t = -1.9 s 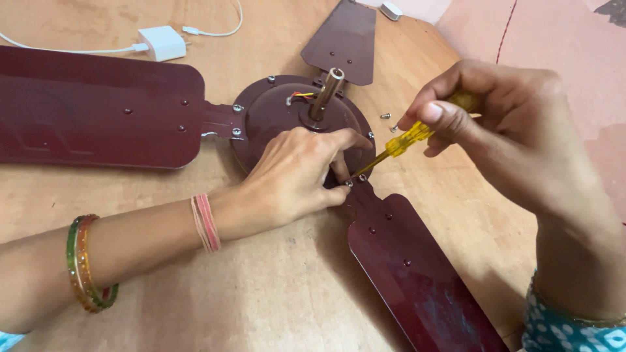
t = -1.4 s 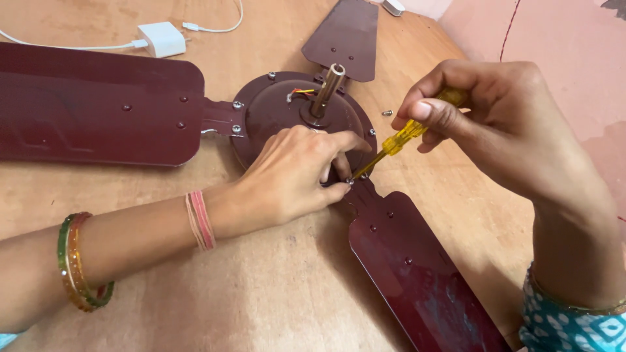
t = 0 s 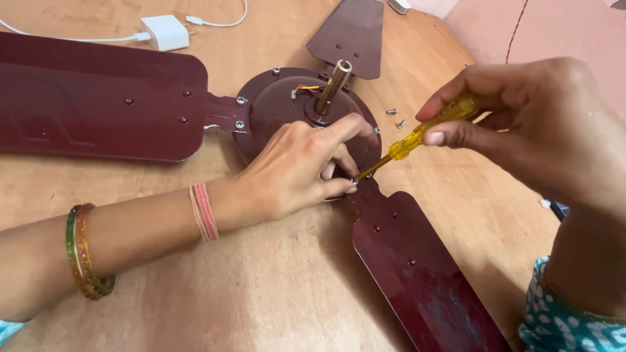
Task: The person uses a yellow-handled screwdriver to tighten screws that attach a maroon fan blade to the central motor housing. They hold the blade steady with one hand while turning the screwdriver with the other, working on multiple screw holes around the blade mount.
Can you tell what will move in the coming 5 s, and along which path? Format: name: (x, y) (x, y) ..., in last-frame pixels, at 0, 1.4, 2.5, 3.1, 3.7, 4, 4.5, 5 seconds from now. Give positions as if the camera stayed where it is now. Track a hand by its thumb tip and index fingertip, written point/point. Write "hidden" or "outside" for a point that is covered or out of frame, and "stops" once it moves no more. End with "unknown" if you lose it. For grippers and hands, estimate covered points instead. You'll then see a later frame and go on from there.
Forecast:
yellow-handled screwdriver: (417, 138) (406, 145) (481, 92) (484, 87) (455, 130) (424, 138) (417, 137) (417, 138)
left hand: (348, 184)/(363, 137) (353, 166)/(370, 163) (348, 172)/(354, 166) (335, 188)/(370, 181) (338, 172)/(375, 142) (339, 175)/(377, 133) stops
right hand: (428, 133)/(424, 112) (414, 127)/(407, 111) (515, 66)/(527, 49) (519, 72)/(528, 52) (487, 108)/(491, 97) (446, 121)/(446, 106) (439, 120)/(439, 109) (439, 118)/(434, 105)

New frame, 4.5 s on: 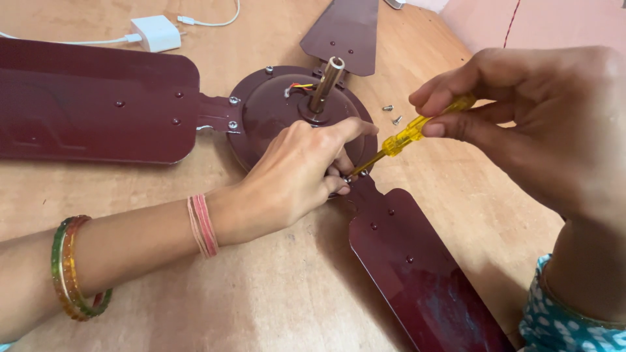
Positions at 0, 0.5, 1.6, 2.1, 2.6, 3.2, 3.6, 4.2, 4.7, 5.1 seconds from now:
yellow-handled screwdriver: (409, 134) (409, 135) (397, 131) (397, 130) (390, 124) (397, 132) (400, 130) (398, 131) (397, 137) (398, 139)
left hand: (334, 171)/(370, 128) (333, 170)/(370, 128) (364, 172)/(359, 159) (363, 167)/(358, 167) (360, 166)/(361, 160) (362, 166)/(362, 159) (362, 166)/(361, 161) (362, 166)/(365, 159) (348, 162)/(361, 164) (348, 167)/(369, 154)
right hand: (432, 117)/(431, 106) (431, 115)/(426, 101) (400, 103)/(415, 82) (426, 98)/(420, 81) (417, 100)/(415, 69) (417, 116)/(427, 86) (425, 106)/(434, 80) (416, 101)/(426, 70) (415, 114)/(416, 92) (415, 123)/(418, 97)

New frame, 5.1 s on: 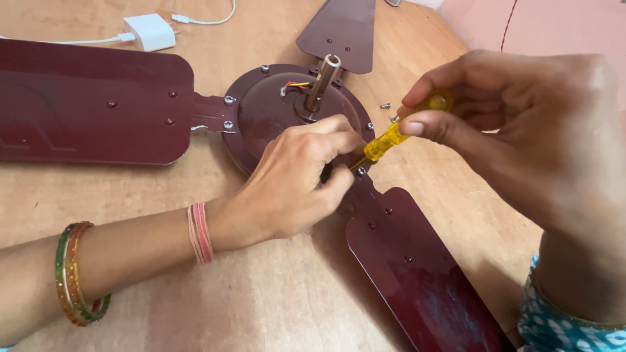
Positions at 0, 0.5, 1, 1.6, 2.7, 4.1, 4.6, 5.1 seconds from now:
yellow-handled screwdriver: (393, 137) (399, 137) (399, 135) (399, 135) (389, 122) (412, 102) (414, 100) (454, 73)
left hand: (343, 166)/(364, 153) (363, 176)/(366, 163) (368, 174)/(361, 158) (357, 166)/(362, 159) (360, 163)/(363, 158) (325, 245)/(318, 225) (303, 236)/(320, 230) (338, 171)/(348, 165)
right hand: (410, 121)/(413, 94) (419, 118)/(423, 97) (413, 120)/(417, 94) (414, 118)/(411, 98) (411, 90)/(404, 67) (443, 73)/(438, 45) (448, 76)/(443, 46) (504, 56)/(501, 38)

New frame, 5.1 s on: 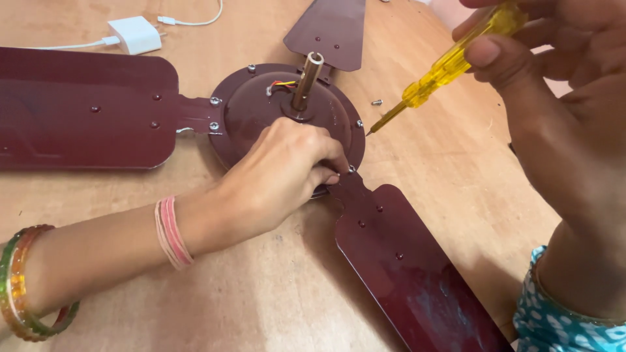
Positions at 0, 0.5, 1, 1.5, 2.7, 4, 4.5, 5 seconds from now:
yellow-handled screwdriver: (442, 72) (436, 78) (410, 127) (391, 126) (374, 126) (379, 123) (382, 132) (376, 128)
left hand: (330, 172)/(341, 166) (325, 176)/(335, 173) (333, 184)/(339, 173) (333, 182)/(350, 152) (343, 168)/(345, 167) (349, 172)/(343, 167) (338, 169)/(343, 173) (351, 169)/(342, 157)
right hand: (491, 55)/(487, 37) (467, 46)/(468, 19) (437, 99)/(438, 77) (420, 102)/(419, 79) (391, 104)/(405, 72) (402, 87)/(414, 67) (403, 101)/(407, 77) (394, 86)/(422, 72)

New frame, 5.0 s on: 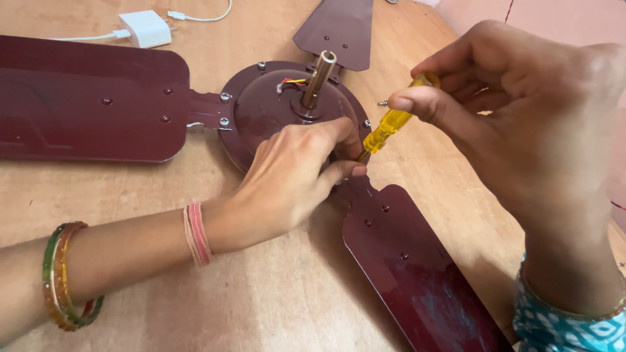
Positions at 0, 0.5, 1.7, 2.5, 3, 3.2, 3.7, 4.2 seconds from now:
yellow-handled screwdriver: (387, 127) (394, 131) (397, 128) (385, 120) (429, 105) (435, 100) (445, 94) (458, 84)
left hand: (358, 168)/(349, 156) (351, 164)/(355, 162) (361, 179)/(355, 161) (357, 180)/(349, 162) (345, 185)/(331, 175) (349, 186)/(330, 177) (350, 187)/(333, 179) (330, 184)/(331, 178)
right hand: (407, 85)/(435, 71) (405, 93)/(425, 66) (412, 87)/(439, 72) (404, 91)/(406, 67) (475, 65)/(472, 46) (488, 60)/(486, 43) (494, 64)/(494, 45) (515, 39)/(503, 33)

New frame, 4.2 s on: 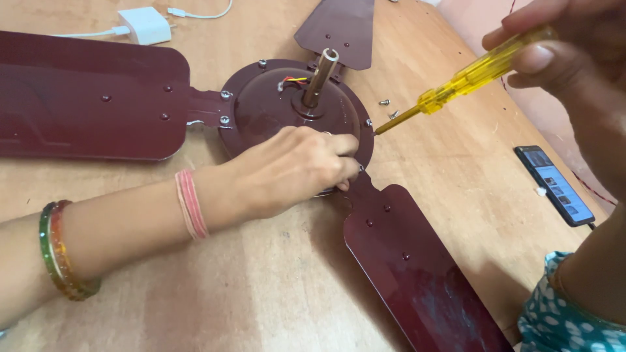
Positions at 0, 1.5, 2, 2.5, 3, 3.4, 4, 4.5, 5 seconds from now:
yellow-handled screwdriver: (464, 82) (412, 126) (411, 130) (401, 126) (399, 124) (404, 127) (472, 90) (474, 98) (424, 131)
left hand: (334, 182)/(334, 177) (338, 183)/(344, 172) (337, 178)/(349, 168) (373, 179)/(350, 159) (361, 165)/(364, 152) (365, 184)/(349, 160) (340, 170)/(342, 167) (331, 177)/(351, 152) (338, 177)/(352, 149)
right hand: (523, 37)/(510, 31) (452, 95)/(444, 73) (452, 103)/(446, 83) (423, 90)/(443, 73) (419, 90)/(429, 67) (431, 100)/(430, 81) (531, 53)/(534, 38) (525, 67)/(527, 57) (470, 104)/(474, 89)

